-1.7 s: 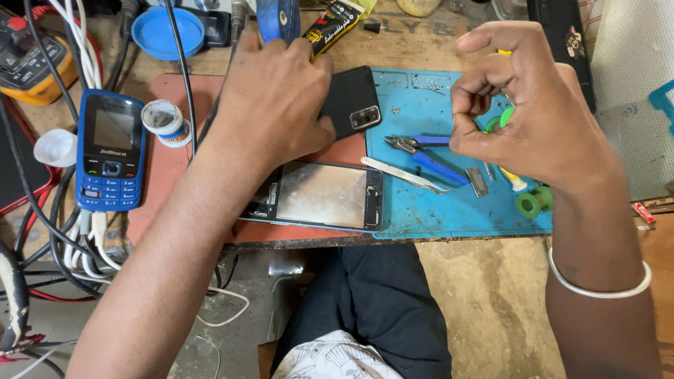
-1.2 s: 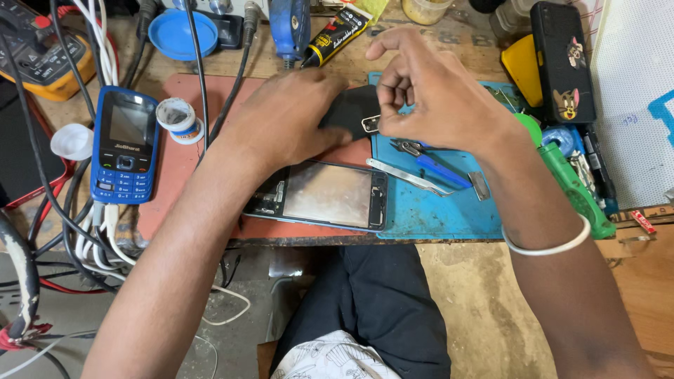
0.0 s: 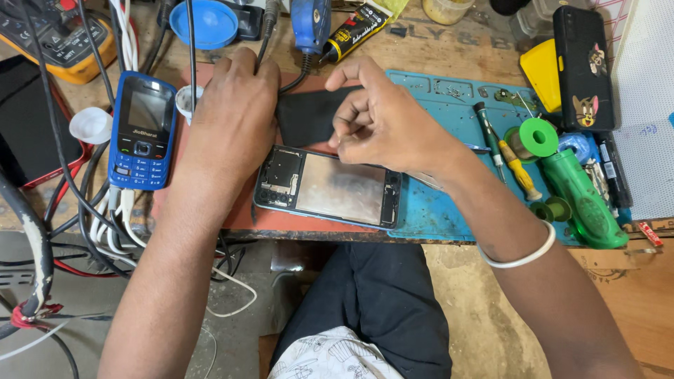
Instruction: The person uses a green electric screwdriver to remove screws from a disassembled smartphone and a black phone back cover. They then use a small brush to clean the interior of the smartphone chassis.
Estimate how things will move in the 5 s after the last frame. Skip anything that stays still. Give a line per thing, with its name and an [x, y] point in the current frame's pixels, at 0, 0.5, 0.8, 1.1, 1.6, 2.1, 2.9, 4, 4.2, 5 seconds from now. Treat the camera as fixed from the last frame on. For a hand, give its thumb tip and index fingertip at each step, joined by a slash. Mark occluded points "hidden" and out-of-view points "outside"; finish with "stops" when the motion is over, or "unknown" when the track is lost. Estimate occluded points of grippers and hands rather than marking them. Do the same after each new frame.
black phone back cover: [314, 116] [341, 99] [322, 113] [319, 120] stops
green precision screwdriver: [489, 135] [489, 135] [489, 135] [489, 135] [489, 135] [503, 109] [481, 114] [489, 123] [489, 130] [487, 131]
opened smartphone chassis: [327, 187] [327, 187] [327, 187] [327, 187] [332, 187] [353, 192] stops
left hand: [256, 105]/[265, 82] [329, 136]/[326, 93] [321, 168]/[305, 112] [318, 195]/[301, 140] [356, 218]/[315, 154] [384, 229]/[338, 160] [415, 228]/[385, 189] [414, 218]/[389, 187] [419, 202]/[400, 173] [423, 178]/[426, 167]
right hand: [341, 152]/[334, 89] [360, 97]/[359, 44] [346, 117]/[340, 71] [353, 101]/[346, 70] [507, 120]/[516, 106] [498, 123]/[518, 89] [465, 152]/[515, 125] [447, 154]/[495, 123] [439, 161]/[491, 129] [441, 175]/[502, 133]

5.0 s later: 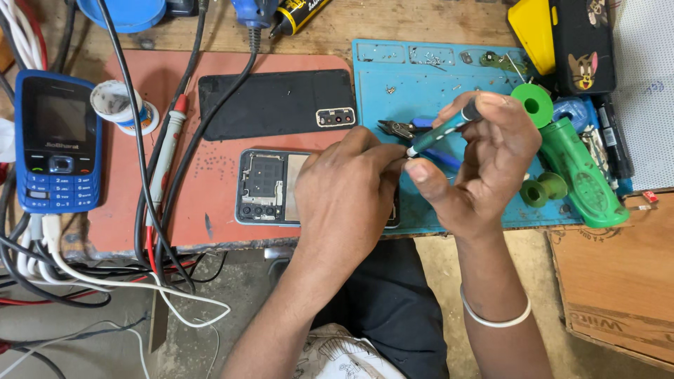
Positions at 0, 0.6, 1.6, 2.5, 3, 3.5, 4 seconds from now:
green precision screwdriver: [442, 130] [444, 127] [472, 130] [444, 152] [439, 157] [451, 152] [452, 142]
left hand: [397, 165]/[400, 152] [409, 167]/[390, 147] [403, 182]/[393, 158] [306, 98]/[299, 78] [328, 112]/[312, 86] [397, 184]/[399, 152] [413, 189]/[401, 152]
right hand: [417, 162]/[487, 106] [419, 143]/[497, 103] [444, 147]/[535, 113] [423, 165]/[496, 123] [430, 172]/[480, 133] [417, 165]/[489, 124] [420, 168]/[489, 119]

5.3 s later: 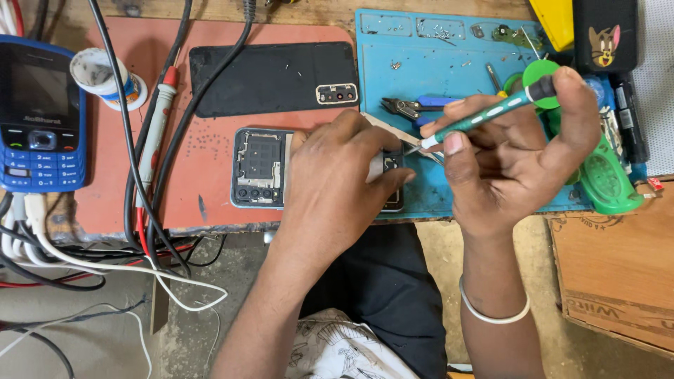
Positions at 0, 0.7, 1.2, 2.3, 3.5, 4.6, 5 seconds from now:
green precision screwdriver: [481, 117] [473, 125] [469, 125] [463, 120] [540, 115] [517, 117] [498, 116]
left hand: [406, 177]/[394, 148] [343, 126]/[345, 86] [382, 161]/[394, 121] [424, 177]/[412, 142] [369, 124]/[367, 113] [241, 134]/[238, 143] [273, 56]/[258, 60]
right hand: [451, 136]/[557, 93] [444, 143]/[535, 99] [440, 147]/[530, 100] [453, 146]/[517, 91] [501, 136]/[616, 114] [485, 136]/[589, 110] [466, 127]/[576, 93]

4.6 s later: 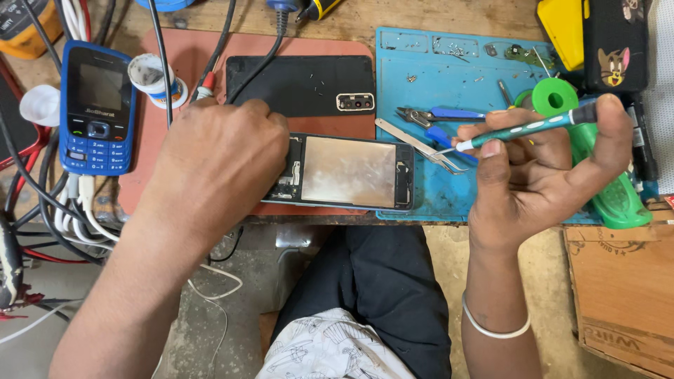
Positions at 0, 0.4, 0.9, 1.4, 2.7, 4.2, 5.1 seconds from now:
green precision screwdriver: [521, 130] [501, 128] [317, 77] [286, 94] [295, 92] [324, 120] [297, 124]
opened smartphone chassis: [335, 172] [335, 172] [318, 167] [314, 170] [322, 171] [306, 177] [305, 182]
left hand: [256, 136]/[252, 145] [290, 66]/[276, 69] [270, 129]/[275, 107] [280, 142]/[282, 121] [317, 125]/[278, 121] [272, 99]/[265, 63] [284, 181]/[289, 152]
right hand: [490, 148]/[592, 125] [470, 137]/[577, 107] [307, 100]/[350, 31] [285, 124]/[298, 64] [279, 119]/[305, 44] [322, 138]/[363, 75] [294, 143]/[309, 76]

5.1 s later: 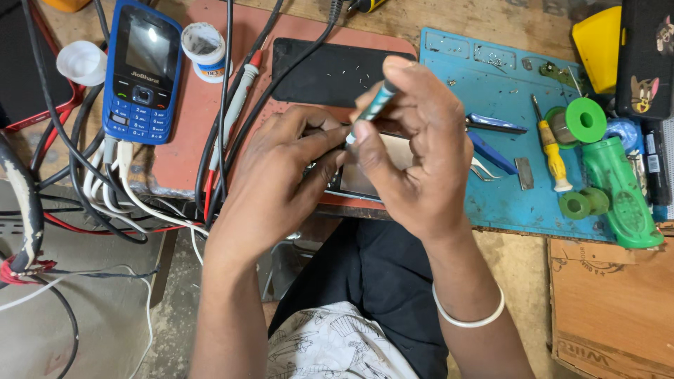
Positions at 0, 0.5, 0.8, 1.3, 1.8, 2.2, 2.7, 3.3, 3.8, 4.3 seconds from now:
green precision screwdriver: [372, 109] [379, 108] [355, 123] [362, 116] [370, 119] [368, 108] [372, 111] [374, 122] [440, 112] [397, 161]
left hand: [335, 166]/[345, 138] [334, 148]/[341, 120] [325, 130]/[331, 92] [320, 128]/[327, 92] [324, 132]/[332, 99] [337, 155]/[346, 133] [352, 168]/[347, 134] [349, 165]/[329, 143] [347, 156]/[343, 141] [322, 108]/[325, 62]
right hand: [361, 128]/[398, 63] [355, 134]/[413, 61] [349, 137]/[378, 85] [345, 134]/[379, 82] [354, 140]/[403, 76] [353, 140]/[394, 73] [364, 133]/[403, 68] [347, 147]/[404, 79] [411, 125]/[531, 68] [378, 180]/[458, 132]

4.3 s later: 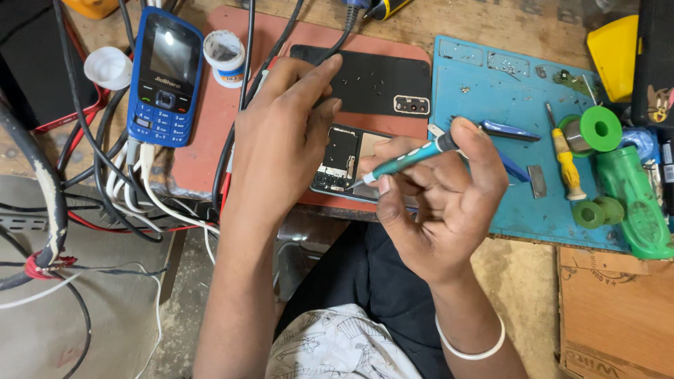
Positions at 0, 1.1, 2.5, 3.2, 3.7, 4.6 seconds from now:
green precision screwdriver: [405, 160] [372, 165] [408, 152] [418, 144] [355, 163] [358, 162]
left hand: [331, 106]/[335, 61] [368, 187]/[337, 175] [363, 203]/[341, 169] [321, 121]/[325, 93] [293, 190]/[314, 145] [290, 192]/[311, 148]
right hand: [385, 179]/[468, 130] [356, 187]/[405, 134] [388, 168]/[466, 104] [397, 161]/[483, 122] [350, 180]/[387, 134] [352, 183]/[383, 129]

